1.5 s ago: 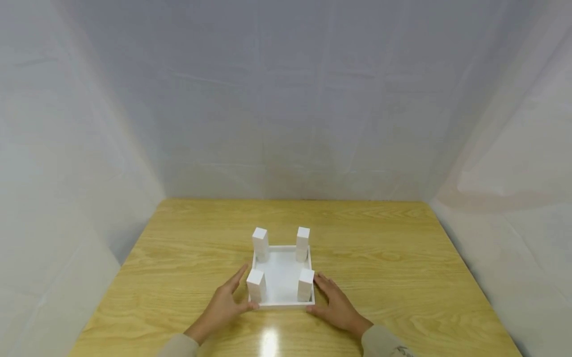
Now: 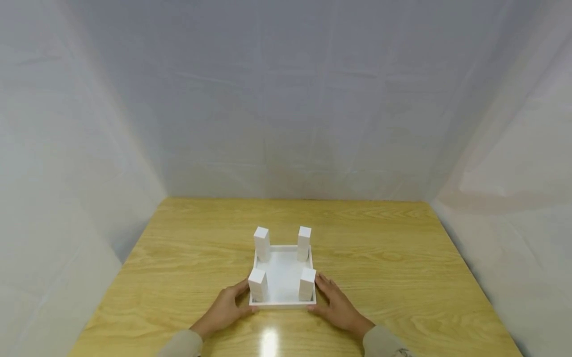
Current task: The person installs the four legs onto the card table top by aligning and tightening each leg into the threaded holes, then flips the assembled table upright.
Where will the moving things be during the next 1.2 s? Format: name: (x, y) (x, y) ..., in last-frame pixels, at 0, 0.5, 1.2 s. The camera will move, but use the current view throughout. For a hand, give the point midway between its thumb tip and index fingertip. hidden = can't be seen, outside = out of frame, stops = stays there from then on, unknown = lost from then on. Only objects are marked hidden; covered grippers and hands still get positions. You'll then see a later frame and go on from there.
white square table leg: (258, 285) (260, 265) (260, 233)
white table top with attached legs: (282, 277) (284, 271) (283, 260)
left hand: (249, 287) (249, 278) (248, 266)
right hand: (304, 286) (307, 273) (307, 263)

